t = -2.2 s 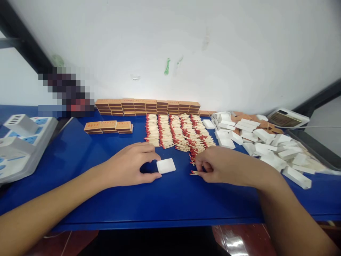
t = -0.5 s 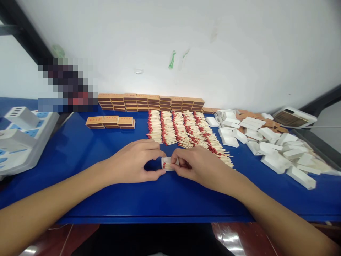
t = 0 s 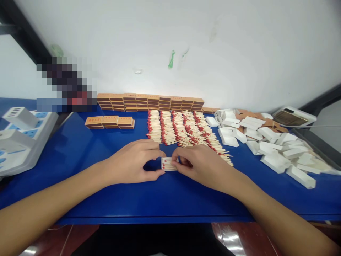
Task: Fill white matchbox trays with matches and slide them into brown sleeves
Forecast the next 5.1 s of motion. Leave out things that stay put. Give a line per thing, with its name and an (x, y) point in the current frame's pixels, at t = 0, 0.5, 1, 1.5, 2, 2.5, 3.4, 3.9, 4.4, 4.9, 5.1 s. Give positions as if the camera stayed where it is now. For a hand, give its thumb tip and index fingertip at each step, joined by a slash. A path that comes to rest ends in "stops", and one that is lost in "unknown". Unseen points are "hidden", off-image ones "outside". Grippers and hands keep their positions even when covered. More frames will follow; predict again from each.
white matchbox tray: (169, 164) (166, 158) (169, 162) (168, 161) (168, 161) (168, 162) (169, 165) stops
small bunch of red-tipped matches: (169, 166) (165, 160) (169, 165) hidden hidden hidden hidden hidden hidden hidden hidden
single red-tipped match: hidden (191, 170) (178, 161) hidden hidden hidden hidden hidden hidden hidden hidden
small bunch of red-tipped matches: hidden hidden hidden (202, 159) (202, 161) (201, 162) (171, 163) (170, 164) (171, 165) hidden hidden
left hand: (163, 170)/(166, 161) (159, 164)/(160, 156) (162, 167)/(165, 159) (161, 166)/(162, 158) (160, 166)/(161, 158) (160, 166)/(162, 158) (164, 170)/(164, 163) (164, 170)/(165, 162) stops
right hand: (177, 163)/(176, 165) (196, 168)/(200, 168) (185, 163)/(184, 166) (196, 148)/(199, 152) (206, 163)/(208, 166) (209, 167)/(209, 168) (174, 167)/(175, 168) (173, 166)/(174, 168) (174, 164)/(175, 164) (182, 158)/(185, 162) (183, 158)/(185, 161)

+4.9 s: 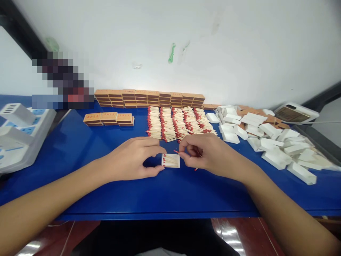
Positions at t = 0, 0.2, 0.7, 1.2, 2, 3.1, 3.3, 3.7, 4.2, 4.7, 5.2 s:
single red-tipped match: (197, 169) (197, 169) (197, 169) (197, 169) (197, 169) (197, 169) (198, 169) (173, 161) hidden hidden hidden
single red-tipped match: hidden hidden hidden hidden hidden hidden hidden hidden (200, 158) (199, 156) (183, 152)
right hand: (182, 155)/(185, 158) (183, 154)/(185, 158) (183, 155)/(185, 159) (183, 156)/(185, 159) (178, 158)/(179, 160) (205, 165)/(200, 165) (203, 169)/(209, 173) (177, 159)/(178, 162) (213, 161)/(210, 164) (203, 158)/(204, 161) (188, 154)/(190, 159)

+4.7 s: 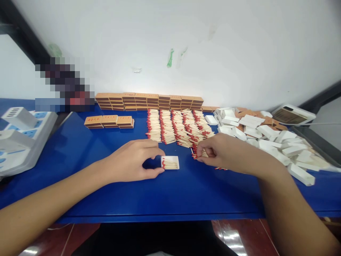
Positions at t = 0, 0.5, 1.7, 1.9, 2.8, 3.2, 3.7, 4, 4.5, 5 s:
single red-tipped match: (199, 158) (183, 154) hidden hidden hidden hidden hidden hidden hidden hidden
small bunch of red-tipped matches: hidden hidden hidden hidden (202, 157) (202, 157) (195, 159) (191, 154) (170, 163) (169, 162)
right hand: (203, 160)/(203, 163) (187, 156)/(189, 160) (188, 153)/(190, 157) (177, 152)/(181, 155) (198, 149)/(199, 153) (209, 162)/(210, 163) (202, 161)/(207, 164) (192, 157)/(195, 159) (174, 165)/(175, 165) (174, 165)/(176, 167)

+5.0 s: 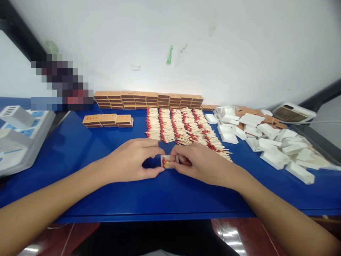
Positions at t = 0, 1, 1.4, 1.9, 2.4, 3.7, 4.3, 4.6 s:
single red-tipped match: hidden (195, 163) (183, 158) hidden hidden hidden hidden hidden
small bunch of red-tipped matches: hidden hidden hidden (194, 157) (190, 157) (179, 155) (170, 162) (168, 163)
right hand: (173, 164)/(176, 166) (203, 164)/(205, 168) (188, 160)/(190, 163) (196, 154)/(201, 158) (196, 161)/(199, 164) (182, 157)/(186, 160) (173, 161)/(173, 164) (168, 164)/(171, 165)

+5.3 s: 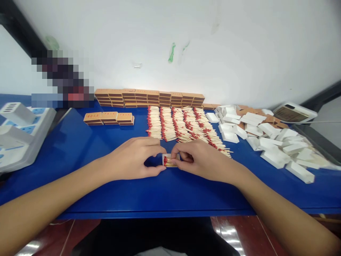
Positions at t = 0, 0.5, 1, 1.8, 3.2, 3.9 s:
small bunch of red-tipped matches: hidden hidden (204, 153) (202, 152) (172, 161) (171, 161)
right hand: (174, 161)/(174, 163) (179, 153)/(178, 156) (210, 156)/(209, 158) (211, 157)/(209, 158) (176, 160)/(178, 162) (177, 161)/(176, 164)

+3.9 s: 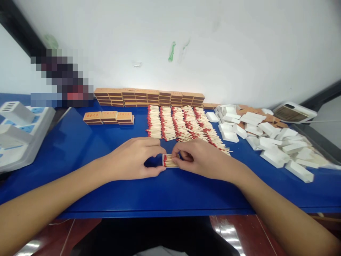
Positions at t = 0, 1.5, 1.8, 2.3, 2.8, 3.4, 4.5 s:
small bunch of red-tipped matches: hidden (185, 142) (184, 143) (182, 145) (183, 145) (183, 147) (170, 157)
right hand: (177, 161)/(176, 163) (187, 143)/(191, 147) (184, 142)/(187, 145) (184, 145)/(189, 149) (186, 145)/(191, 148) (187, 147)/(192, 151) (175, 158)/(177, 158)

